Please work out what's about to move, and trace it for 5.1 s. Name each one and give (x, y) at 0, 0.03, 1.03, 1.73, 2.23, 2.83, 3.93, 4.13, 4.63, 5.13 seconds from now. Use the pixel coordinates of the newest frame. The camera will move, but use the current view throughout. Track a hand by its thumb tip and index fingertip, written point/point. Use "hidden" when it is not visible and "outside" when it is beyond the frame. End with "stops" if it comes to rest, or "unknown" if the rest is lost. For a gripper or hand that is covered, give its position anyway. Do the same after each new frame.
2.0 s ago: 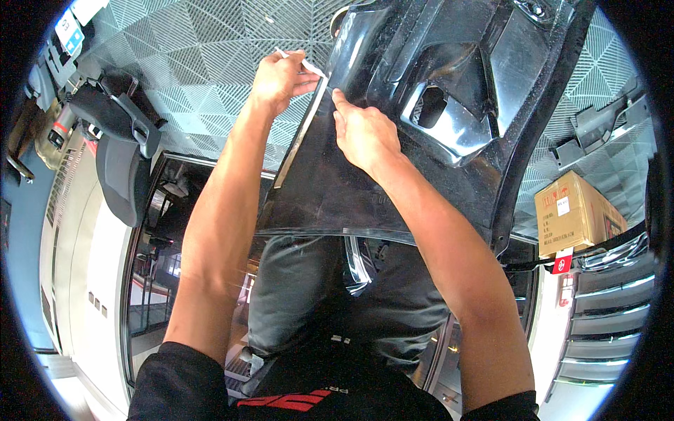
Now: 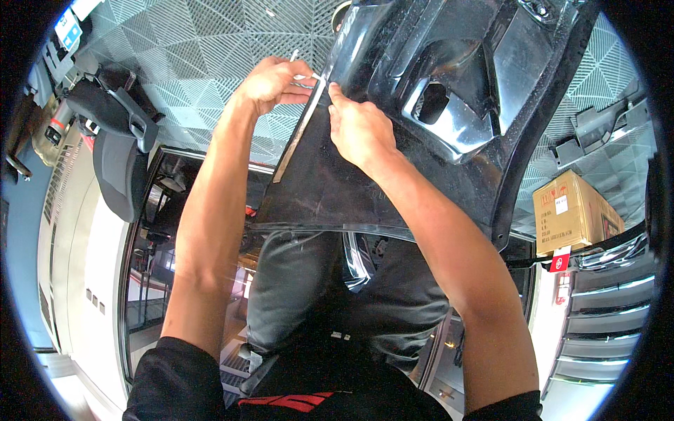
slim silver utility knife: (330, 95) (329, 95) (339, 87) (333, 92) (352, 80) (336, 91) (329, 96) (329, 99) (337, 93) (332, 97)
left hand: (310, 70)/(311, 75) (310, 71)/(310, 76) (308, 63)/(309, 72) (308, 61)/(307, 69) (323, 74)/(316, 75) (311, 76)/(309, 79) (304, 68)/(306, 76) (301, 67)/(305, 75) (302, 70)/(297, 64) (301, 71)/(295, 64)
right hand: (334, 111)/(335, 92) (335, 111)/(337, 92) (340, 100)/(339, 78) (342, 105)/(342, 86) (351, 87)/(355, 75) (338, 99)/(338, 80) (332, 111)/(333, 90) (333, 116)/(333, 96) (340, 103)/(336, 84) (335, 108)/(331, 86)

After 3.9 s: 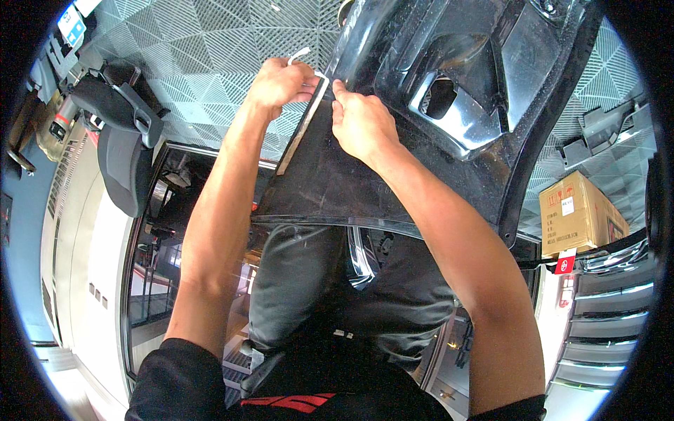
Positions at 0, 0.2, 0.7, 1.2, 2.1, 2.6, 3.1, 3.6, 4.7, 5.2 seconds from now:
white adhesive tape strip: (321, 88) (321, 89) (321, 90) (322, 89) (324, 87) (323, 89) (321, 94) (318, 97) (315, 102) (315, 104)
slim silver utility knife: (334, 93) (334, 97) (342, 90) (337, 94) (336, 95) (335, 107) (343, 95) (336, 99) (337, 99) (334, 107)
left hand: (309, 64)/(311, 73) (305, 63)/(310, 72) (307, 67)/(301, 60) (306, 67)/(300, 60) (305, 66)/(301, 61) (298, 61)/(300, 63) (321, 86)/(310, 77) (316, 86)/(310, 90) (304, 77)/(303, 82) (306, 92)/(308, 93)
right hand: (337, 109)/(339, 88) (338, 113)/(338, 93) (345, 100)/(341, 81) (340, 106)/(337, 83) (341, 111)/(338, 91) (340, 121)/(340, 103) (347, 107)/(345, 87) (340, 111)/(337, 91) (339, 112)/(338, 94) (338, 118)/(336, 99)

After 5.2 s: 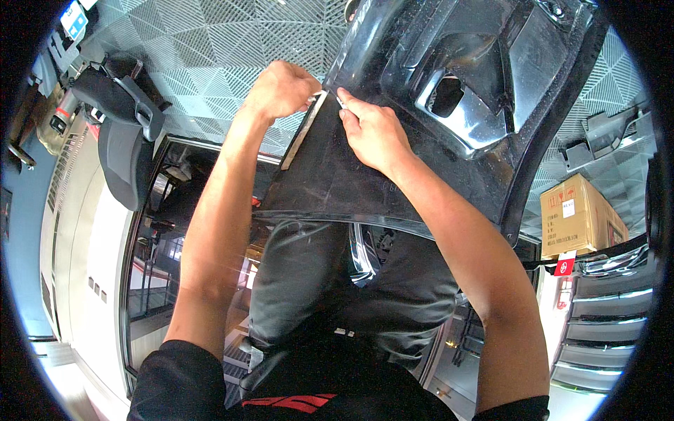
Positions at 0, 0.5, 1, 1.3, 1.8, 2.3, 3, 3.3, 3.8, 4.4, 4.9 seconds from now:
white adhesive tape strip: (321, 99) (320, 100) (320, 102) (320, 102) (320, 102) (319, 103) (318, 107) (317, 106) (316, 109) stops
slim silver utility knife: (340, 102) (337, 103) (334, 106) (336, 118) (339, 105) (336, 106) (331, 112) (331, 120) (338, 107) (332, 115) (327, 124)
left hand: (312, 87)/(314, 88) (314, 87)/(307, 89) (309, 82)/(305, 85) (308, 82)/(308, 89) (314, 93)/(305, 87) (311, 91)/(309, 96) (308, 91)/(306, 99) (308, 85)/(304, 96) (315, 95)/(312, 97) (309, 98)/(305, 92) (302, 95)/(302, 93)
right hand: (344, 114)/(342, 94) (341, 114)/(340, 95) (342, 122)/(339, 105) (342, 128)/(339, 111) (344, 115)/(343, 96) (341, 118)/(340, 98) (338, 127)/(336, 109) (339, 129)/(336, 111) (342, 116)/(340, 97) (336, 127)/(332, 108) (334, 138)/(332, 123)

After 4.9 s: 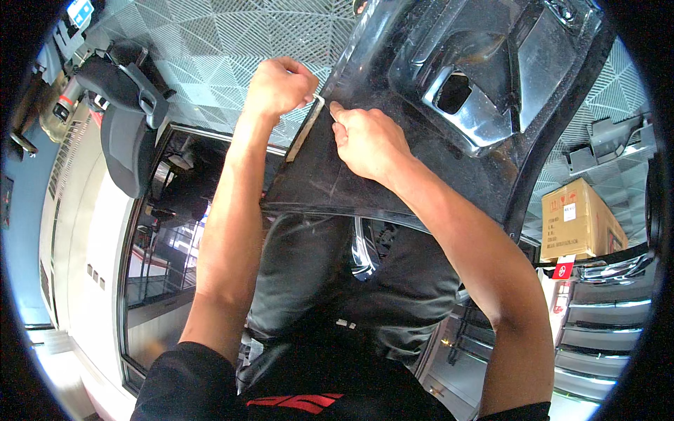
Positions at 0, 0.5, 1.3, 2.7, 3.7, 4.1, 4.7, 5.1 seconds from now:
white adhesive tape strip: (320, 102) (317, 105) (316, 105) (313, 114) (311, 117) (312, 93) (320, 97) (322, 94)
slim silver utility knife: (332, 115) (331, 124) (336, 115) (324, 126) (322, 157) (371, 112) (342, 160) (341, 159)
left hand: (307, 85)/(307, 83) (308, 81)/(305, 70) (300, 107)/(304, 102) (298, 102)/(299, 106) (304, 123)/(300, 105) (310, 103)/(297, 103) (282, 137)/(270, 124) (287, 156)/(285, 150)
right hand: (338, 128)/(336, 113) (338, 133)/(335, 115) (339, 126)/(338, 105) (332, 141)/(329, 122) (333, 167)/(328, 148) (378, 127)/(375, 108) (346, 167)/(354, 154) (344, 168)/(355, 154)

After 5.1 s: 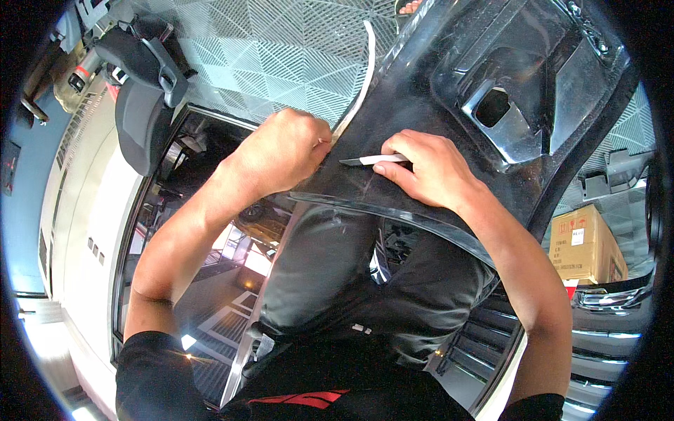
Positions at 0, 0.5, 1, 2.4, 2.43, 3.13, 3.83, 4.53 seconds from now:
white adhesive tape strip: (364, 89) (356, 102) (357, 99) (358, 95) (359, 93) (365, 84) stops
slim silver utility knife: (377, 159) (360, 149) (355, 147) (353, 147) (353, 146) (363, 131) (362, 139) (358, 137)
left hand: (321, 149)/(319, 143) (320, 135)/(315, 139) (320, 134)/(314, 140) (314, 136)/(310, 134) (314, 136)/(310, 134) (319, 125)/(317, 121) stops
right hand: (379, 168)/(391, 155) (359, 155)/(374, 142) (354, 151)/(377, 144) (352, 149)/(373, 142) (352, 147)/(375, 141) (364, 134)/(386, 129) (361, 142)/(383, 137) (359, 139)/(384, 134)

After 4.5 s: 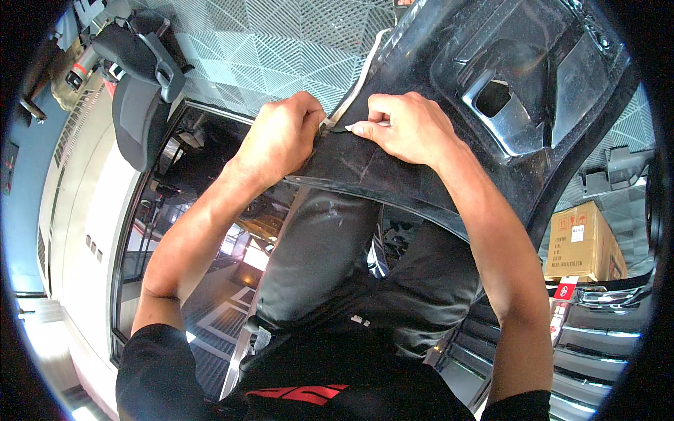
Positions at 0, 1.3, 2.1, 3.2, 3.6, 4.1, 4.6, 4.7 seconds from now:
slim silver utility knife: (356, 127) (359, 130) (363, 122) (362, 122) (364, 120) (370, 116) stops
left hand: (318, 117)/(316, 113) (319, 117)/(316, 113) (316, 113)/(313, 110) (316, 111)/(312, 109) (317, 109)/(311, 107) (316, 109)/(311, 107) (319, 101)/(314, 102) (316, 94)/(315, 101)
right hand: (357, 129)/(382, 125) (356, 134)/(380, 130) (364, 125)/(387, 121) (361, 126)/(386, 122) (364, 122)/(386, 118) (370, 120)/(393, 117) stops

